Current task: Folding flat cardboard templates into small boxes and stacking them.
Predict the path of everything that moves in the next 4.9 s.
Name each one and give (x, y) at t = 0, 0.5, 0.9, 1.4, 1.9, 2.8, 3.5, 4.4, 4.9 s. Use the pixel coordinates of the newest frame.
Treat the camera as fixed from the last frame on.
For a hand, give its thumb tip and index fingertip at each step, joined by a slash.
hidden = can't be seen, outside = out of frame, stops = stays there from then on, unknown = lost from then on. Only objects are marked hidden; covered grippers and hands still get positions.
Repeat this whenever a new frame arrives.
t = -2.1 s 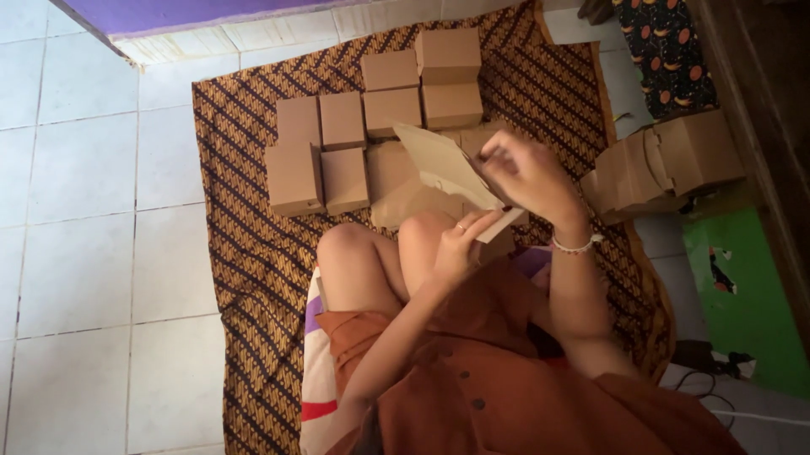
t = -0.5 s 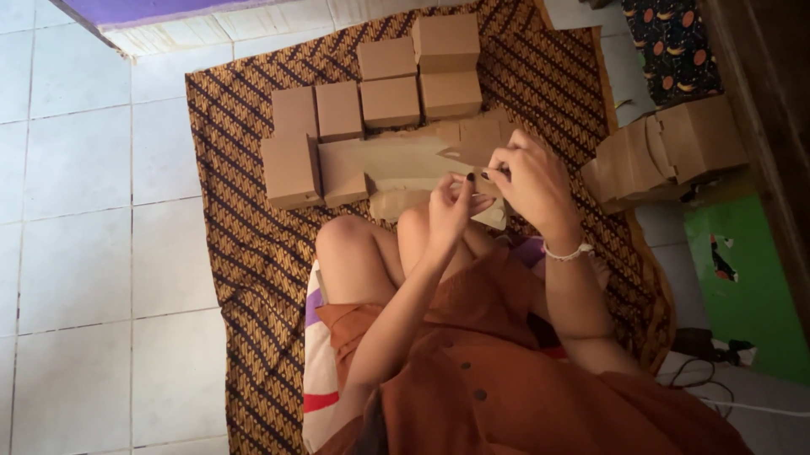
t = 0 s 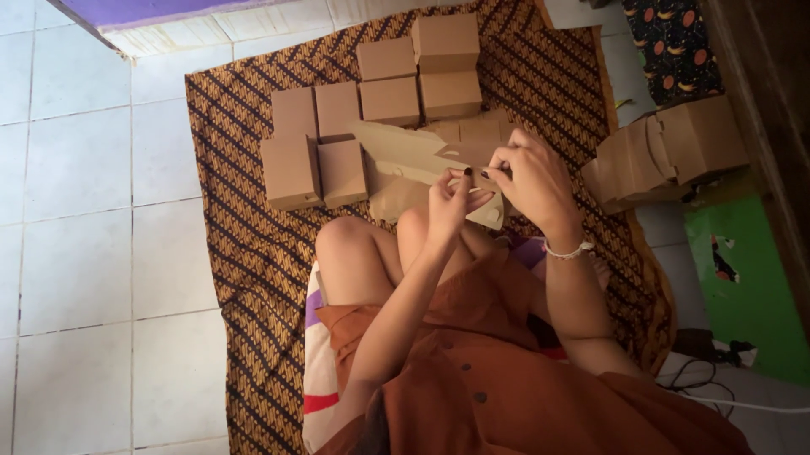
brown cardboard box template with scalloped lid: (437, 162) (437, 158) (437, 154) (433, 154) (444, 153) (453, 176) (449, 170) (448, 175) (449, 177)
left hand: (464, 176)/(470, 180) (465, 170)/(467, 174) (459, 168)/(463, 171) (440, 156)/(454, 160) (495, 192)/(477, 180) (466, 166)/(462, 159) (435, 154)/(446, 165) (467, 177)/(448, 177) (444, 196)/(460, 177)
right hand: (493, 171)/(501, 174) (485, 172)/(495, 177) (487, 167)/(495, 175) (478, 182)/(498, 191) (472, 172)/(475, 157) (495, 152)/(503, 162) (493, 156)/(500, 163) (497, 150)/(507, 160) (492, 149)/(504, 161)

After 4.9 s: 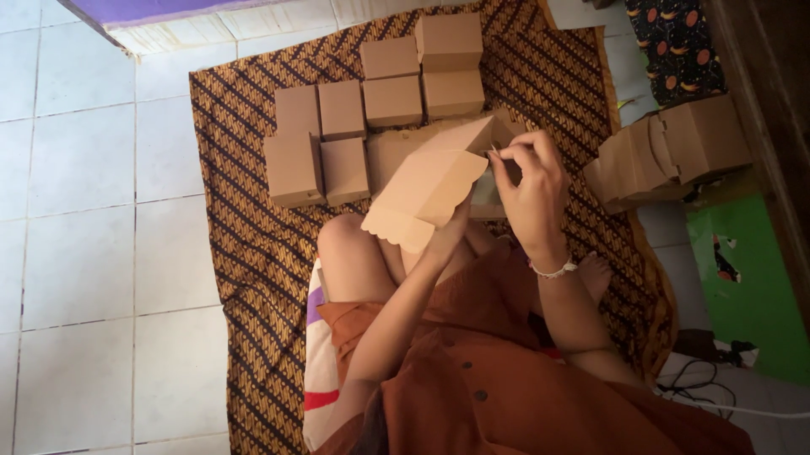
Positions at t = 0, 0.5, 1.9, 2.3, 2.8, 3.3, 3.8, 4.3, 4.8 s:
brown cardboard box template with scalloped lid: (449, 177) (449, 174) (440, 174) (437, 173) (434, 165) (427, 150) (452, 152) (436, 165) (426, 154)
left hand: (444, 196)/(460, 177) (451, 192)/(459, 173) (456, 194)/(453, 187) (461, 200)/(459, 180) (450, 178)/(454, 166) (407, 148)/(402, 149) (375, 153)/(394, 151) (350, 158)/(400, 133) (436, 157)/(432, 147)
right hand: (492, 149)/(503, 161) (490, 151)/(502, 160) (481, 167)/(478, 165) (481, 161)/(480, 161) (475, 186)/(467, 185) (506, 172)/(519, 131) (488, 162)/(504, 114) (470, 168)/(479, 126) (466, 163)/(473, 130)

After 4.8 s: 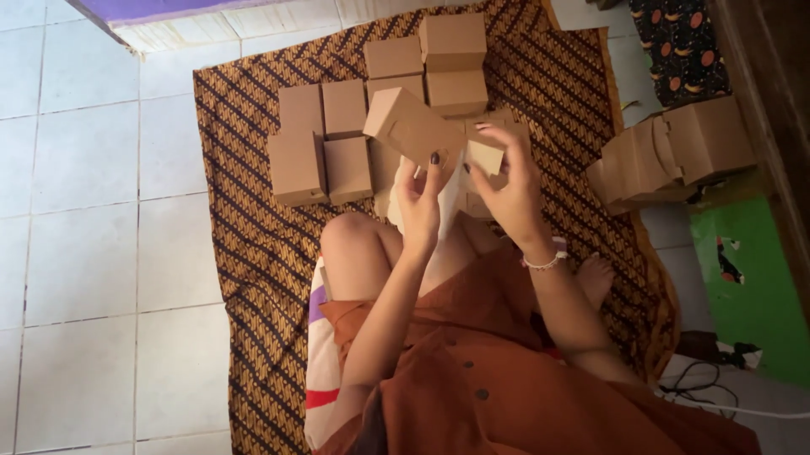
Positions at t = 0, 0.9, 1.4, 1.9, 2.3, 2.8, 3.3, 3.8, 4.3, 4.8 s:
brown cardboard box template with scalloped lid: (430, 152) (438, 153) (433, 154) (438, 155) (441, 158) (433, 159) (451, 171) (456, 156) stops
left hand: (441, 155)/(436, 145) (448, 157)/(452, 159) (453, 157)/(450, 179) (472, 171)/(466, 162) (494, 216)/(469, 152) (482, 187)/(458, 149) (457, 172)/(466, 167) (458, 166)/(466, 165) (458, 162)/(463, 165) (458, 158)/(463, 162)
right hand: (471, 161)/(479, 128) (487, 181)/(479, 176) (469, 186)/(482, 180) (481, 154)/(484, 147) (480, 153)/(481, 149) (474, 156)/(471, 147) (484, 149)/(481, 142) (482, 154)/(482, 154) stops

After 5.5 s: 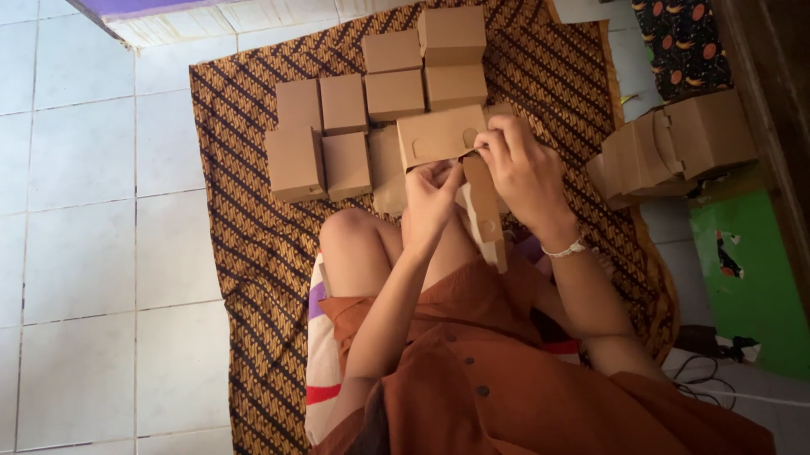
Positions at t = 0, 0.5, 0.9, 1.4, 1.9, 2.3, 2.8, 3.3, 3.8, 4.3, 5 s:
brown cardboard box template with scalloped lid: (453, 152) (449, 155) (420, 127) (412, 141) (394, 133) (401, 132) (406, 140) (436, 149) (448, 155) (456, 142) (419, 175)
left hand: (461, 164)/(462, 162) (464, 169)/(462, 173) (454, 156)/(430, 139) (435, 146)/(406, 133) (415, 131)/(401, 125) (422, 136)/(397, 124) (420, 140)/(388, 127) (461, 165)/(439, 135) (496, 191)/(458, 170) (467, 175)/(459, 183) (459, 162)/(473, 163)
right hand: (478, 143)/(486, 147) (474, 148)/(490, 159) (495, 164)/(470, 155) (505, 167)/(480, 141) (449, 235)/(466, 182) (456, 201)/(470, 183) (468, 183)/(476, 184) (476, 159)/(488, 167) (479, 152)/(481, 157) (482, 147)/(485, 148) (482, 153)/(486, 157)

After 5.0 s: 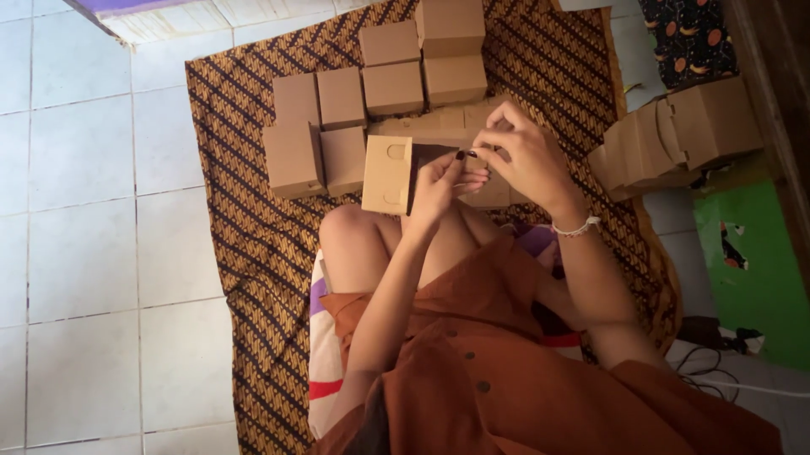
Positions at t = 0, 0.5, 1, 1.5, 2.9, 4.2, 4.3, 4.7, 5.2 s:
brown cardboard box template with scalloped lid: (418, 171) (419, 174) (416, 171) (416, 168) (410, 161) (476, 160) (485, 160) (469, 166) (469, 168)
left hand: (458, 157)/(473, 158) (455, 159)/(469, 164) (455, 160)/(467, 163) (455, 155)/(465, 158) (443, 155)/(447, 156) (382, 156)/(396, 145) (383, 157)/(402, 144) (403, 151)/(424, 121) (446, 157)/(460, 151)
right hand: (481, 148)/(485, 151) (480, 150)/(483, 150) (477, 151)/(482, 149) (477, 147)/(484, 148) (468, 158)/(470, 157) (515, 134)/(530, 77) (504, 147)/(517, 98) (515, 130)/(530, 160) (507, 142)/(503, 126)

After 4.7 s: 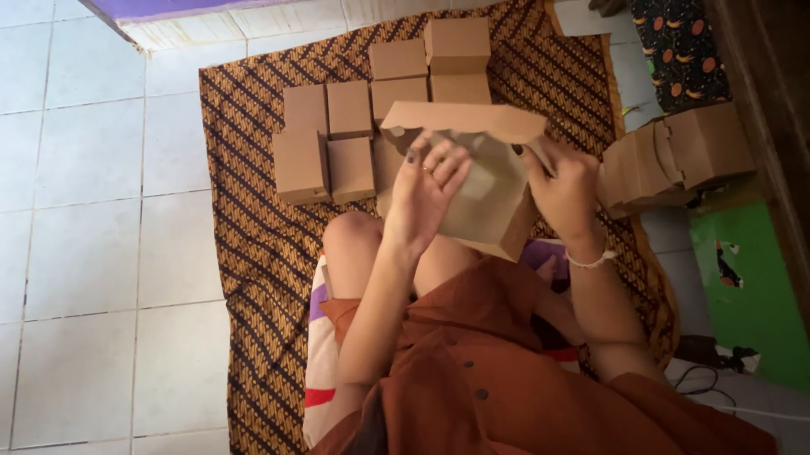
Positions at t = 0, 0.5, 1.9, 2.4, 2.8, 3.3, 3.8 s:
left hand: (411, 157)/(432, 130) (453, 164)/(466, 160) (470, 177)/(466, 171) (477, 181)/(478, 168) (474, 185)/(477, 166) stops
right hand: (520, 142)/(534, 170) (512, 152)/(508, 137) (510, 157)/(509, 161) (499, 163)/(498, 162) (502, 163)/(504, 167) (503, 164)/(507, 172) (496, 167)/(499, 176)

